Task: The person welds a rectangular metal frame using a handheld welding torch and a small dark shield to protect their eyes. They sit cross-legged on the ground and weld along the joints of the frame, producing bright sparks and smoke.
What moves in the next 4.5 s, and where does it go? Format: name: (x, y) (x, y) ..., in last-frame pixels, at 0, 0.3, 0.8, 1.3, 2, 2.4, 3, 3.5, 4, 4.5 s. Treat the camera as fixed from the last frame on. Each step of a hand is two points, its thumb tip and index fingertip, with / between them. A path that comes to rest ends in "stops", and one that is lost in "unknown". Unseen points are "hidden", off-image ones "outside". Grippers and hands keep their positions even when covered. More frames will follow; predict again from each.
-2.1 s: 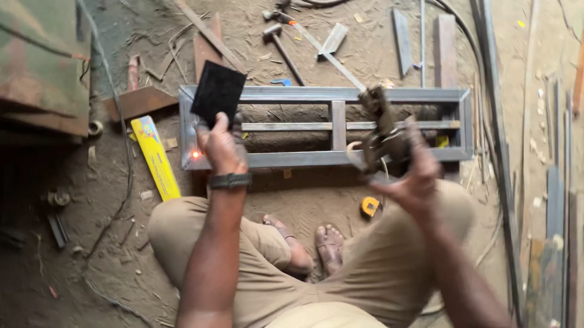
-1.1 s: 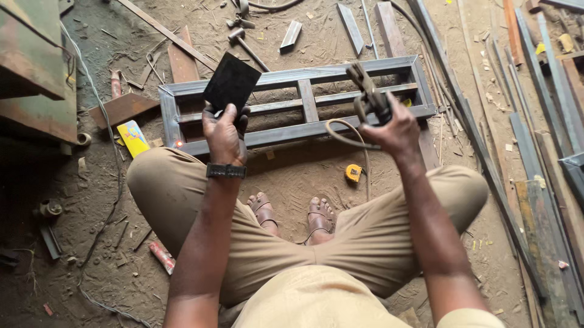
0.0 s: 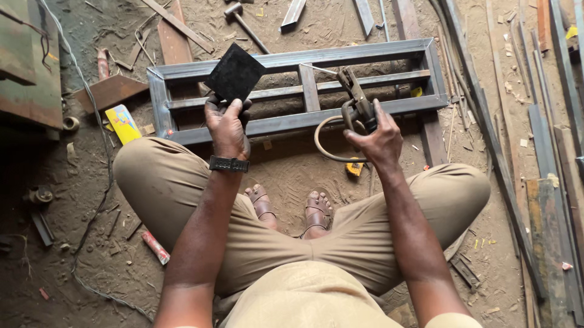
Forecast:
dark rectangular welding glass: (235, 75) (234, 79) (235, 73) (305, 96) (305, 96) (290, 88) (268, 80) (307, 95) (307, 96) (252, 82)
left hand: (238, 101)/(222, 91) (235, 104)/(223, 97) (234, 102)/(223, 94) (284, 116)/(282, 100) (285, 116)/(283, 101) (275, 113)/(270, 100) (261, 108)/(253, 98) (289, 120)/(286, 104) (289, 118)/(286, 104) (249, 106)/(240, 100)

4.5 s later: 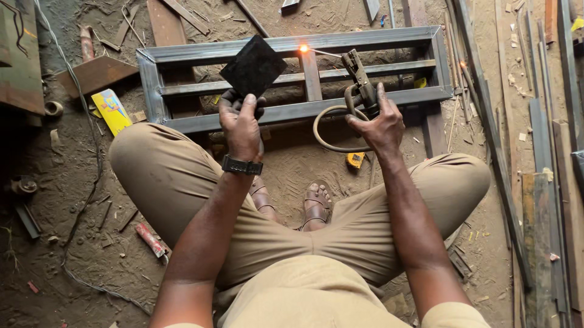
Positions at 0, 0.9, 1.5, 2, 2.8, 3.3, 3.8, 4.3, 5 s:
dark rectangular welding glass: (254, 68) (316, 90) (313, 87) (266, 71) (315, 89) (315, 89) (256, 68) (318, 87) (321, 91)
left hand: (249, 94)/(240, 87) (296, 111)/(292, 95) (294, 112)/(290, 94) (263, 100)/(253, 91) (294, 113)/(292, 97) (295, 112)/(292, 96) (253, 96)/(244, 89) (297, 114)/(293, 96) (298, 116)/(294, 98)

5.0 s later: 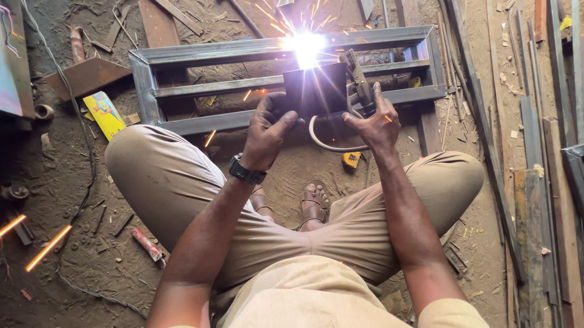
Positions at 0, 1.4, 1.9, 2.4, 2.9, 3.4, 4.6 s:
dark rectangular welding glass: (316, 89) (316, 88) (269, 63) (302, 78) (317, 91) (267, 70) (267, 65)
welding electrode holder with rod and cable: (360, 83) (359, 81) (361, 78) (359, 81) (361, 82) (362, 78) (370, 89)
left hand: (293, 114)/(289, 96) (293, 113)/(289, 95) (258, 96)/(251, 84) (282, 106)/(277, 89) (293, 115)/(290, 97) (259, 101)/(249, 89) (260, 94)/(251, 83)
right hand: (345, 117)/(380, 83) (344, 117)/(379, 81) (346, 115)/(382, 79) (345, 116)/(381, 81) (345, 117)/(380, 82) (344, 113)/(383, 81) (350, 123)/(390, 93)

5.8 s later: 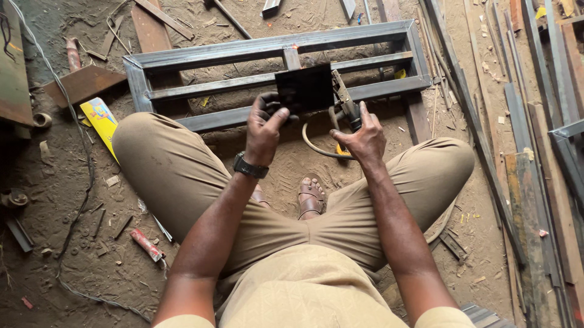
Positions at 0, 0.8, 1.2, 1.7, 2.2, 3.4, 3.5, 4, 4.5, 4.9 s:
dark rectangular welding glass: (304, 88) (310, 97) (256, 80) (287, 83) (313, 101) (298, 88) (307, 94) (310, 97) (289, 83) (266, 77)
left hand: (284, 110)/(282, 96) (289, 115)/(286, 101) (253, 103)/(243, 95) (272, 108)/(268, 94) (291, 117)/(290, 102) (279, 109)/(276, 96) (287, 112)/(284, 99) (290, 115)/(288, 100) (273, 106)/(268, 94) (257, 102)/(249, 94)

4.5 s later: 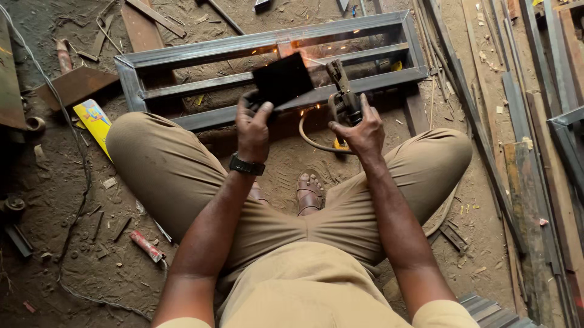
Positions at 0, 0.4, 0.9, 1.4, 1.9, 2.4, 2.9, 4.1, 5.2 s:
dark rectangular welding glass: (283, 80) (260, 75) (304, 94) (305, 96) (257, 77) (272, 77) (306, 94) (259, 78) (305, 94)
left hand: (268, 105)/(263, 92) (252, 101)/(244, 93) (283, 113)/(280, 99) (285, 114)/(281, 100) (250, 100)/(241, 92) (261, 104)/(254, 92) (286, 115)/(283, 100) (252, 103)/(242, 93) (283, 113)/(280, 98)

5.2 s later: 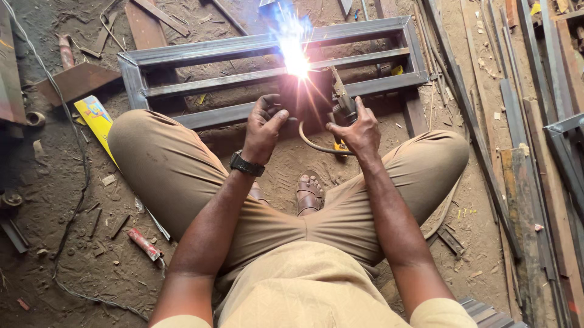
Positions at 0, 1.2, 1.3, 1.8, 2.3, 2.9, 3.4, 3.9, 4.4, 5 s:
dark rectangular welding glass: (307, 94) (305, 90) (305, 91) (250, 74) (251, 75) (288, 89) (288, 89) (263, 79) (255, 78) (287, 91)
left hand: (285, 113)/(282, 98) (285, 113)/(282, 97) (284, 113)/(281, 97) (244, 98)/(234, 91) (246, 100)/(236, 93) (271, 107)/(267, 97) (271, 107)/(267, 96) (253, 103)/(246, 94) (248, 102)/(240, 96) (269, 108)/(265, 98)

